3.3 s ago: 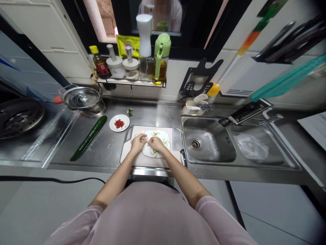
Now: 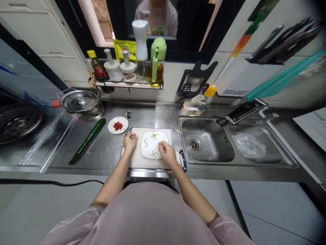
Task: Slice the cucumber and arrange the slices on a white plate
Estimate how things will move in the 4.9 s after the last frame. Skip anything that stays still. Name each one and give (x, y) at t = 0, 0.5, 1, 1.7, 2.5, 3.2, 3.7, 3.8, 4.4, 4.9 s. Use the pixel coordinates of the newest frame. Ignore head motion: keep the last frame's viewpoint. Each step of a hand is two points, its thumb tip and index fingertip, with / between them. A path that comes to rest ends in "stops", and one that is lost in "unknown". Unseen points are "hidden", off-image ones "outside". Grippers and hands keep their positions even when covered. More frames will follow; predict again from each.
thin curved cucumber slice: (137, 137) (142, 142) (146, 143) (145, 143) (144, 155) (144, 151) (144, 143) stops
left hand: (137, 136)/(136, 135) (144, 142)/(142, 138) (146, 144)/(145, 142) (145, 144)/(146, 143) (145, 154)/(145, 151) (145, 150)/(143, 150) (143, 143)/(142, 144) (143, 143)/(142, 143) stops
right hand: (160, 145)/(158, 145) (145, 142)/(145, 143) (146, 141)/(148, 144) (146, 141)/(147, 145) (145, 155)/(147, 157) (147, 150)/(149, 151) (148, 142)/(150, 143) (148, 142)/(149, 143) (149, 141)/(149, 141) (147, 142)/(146, 143)

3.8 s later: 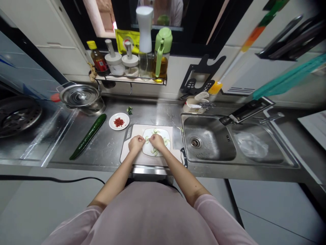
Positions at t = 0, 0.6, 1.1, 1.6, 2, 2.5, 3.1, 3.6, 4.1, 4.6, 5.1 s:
left hand: (144, 140)/(144, 140) (144, 140)/(143, 138) (145, 139)/(145, 138) (145, 139)/(144, 139) (145, 139)/(144, 138) (146, 137)/(144, 138) (146, 138)/(144, 138) (146, 138)/(145, 138) (144, 136)/(143, 137) (135, 143)/(133, 142) (139, 146)/(137, 145)
right hand: (150, 139)/(150, 140) (150, 138)/(150, 138) (148, 139)/(147, 140) (149, 139)/(148, 140) (149, 139)/(148, 138) (151, 141)/(150, 143) (154, 139)/(153, 138) (176, 138)/(173, 137) (175, 143)/(172, 142) (172, 153)/(170, 151) (164, 156)/(162, 154)

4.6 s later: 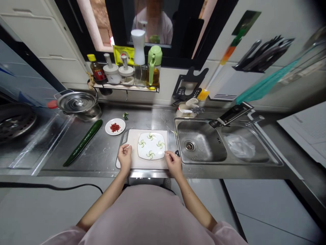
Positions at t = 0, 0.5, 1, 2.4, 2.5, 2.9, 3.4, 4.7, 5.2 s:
small red chili piece: hidden hidden hidden (112, 127) (111, 127) (116, 125) (144, 128) (150, 134) (151, 134)
left hand: (131, 146)/(129, 145) (135, 149)/(133, 148) (118, 132)/(116, 132) (113, 129)/(113, 130) (112, 129)/(112, 130) (119, 125)/(119, 126) (144, 131)/(144, 132) (149, 134)/(150, 134) (150, 135)/(150, 135)
right hand: (166, 154)/(164, 153) (159, 157)/(157, 156) (158, 152)/(157, 151) (158, 147)/(157, 146) (158, 147)/(157, 146) (155, 145)/(153, 145) (149, 130)/(146, 128) (153, 135)/(152, 136) (154, 135)/(153, 136)

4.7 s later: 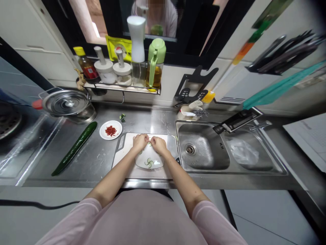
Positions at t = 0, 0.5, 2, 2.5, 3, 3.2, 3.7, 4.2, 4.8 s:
small red chili piece: hidden hidden hidden hidden (113, 129) (120, 130) (149, 139) (151, 142) (152, 146)
left hand: (148, 140)/(148, 139) (148, 140)/(149, 140) (122, 136)/(122, 135) (114, 134)/(115, 133) (114, 133)/(114, 134) (121, 131)/(122, 131) (148, 139)/(149, 140) (149, 142)/(151, 142) (152, 143)/(151, 144)
right hand: (152, 141)/(151, 142) (152, 141)/(151, 141) (160, 148)/(158, 150) (161, 149)/(160, 150) (162, 150)/(161, 151) (160, 149)/(159, 150) (153, 140)/(152, 141) (152, 142)/(153, 143) (155, 144)/(154, 145)

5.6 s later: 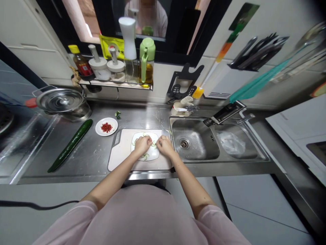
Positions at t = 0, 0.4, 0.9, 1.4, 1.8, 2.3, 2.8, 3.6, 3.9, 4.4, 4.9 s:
left hand: (151, 142)/(151, 142) (151, 142)/(151, 144) (153, 143)/(152, 143) (154, 143)/(153, 143) (154, 143)/(153, 143) (152, 141)/(153, 141) (145, 140)/(145, 138) (105, 130)/(106, 130) (107, 131)/(107, 131) (106, 128)/(104, 128) (106, 130)/(105, 128)

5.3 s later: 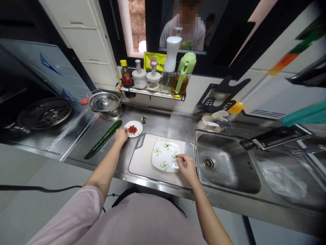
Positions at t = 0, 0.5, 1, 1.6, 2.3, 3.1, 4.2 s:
small red chili piece: (127, 131) (131, 132) (146, 137) (163, 153) (165, 161) (163, 164) (163, 164)
left hand: (128, 132)/(128, 132) (131, 134)/(130, 133) (148, 136)/(146, 137) (164, 153)/(164, 155) (164, 160)/(163, 161) (162, 164)/(161, 163) (162, 163)/(162, 163)
right hand: (178, 158)/(177, 157) (178, 159)/(176, 157) (172, 153)/(169, 153) (165, 154)/(164, 154) (167, 162)/(166, 163) stops

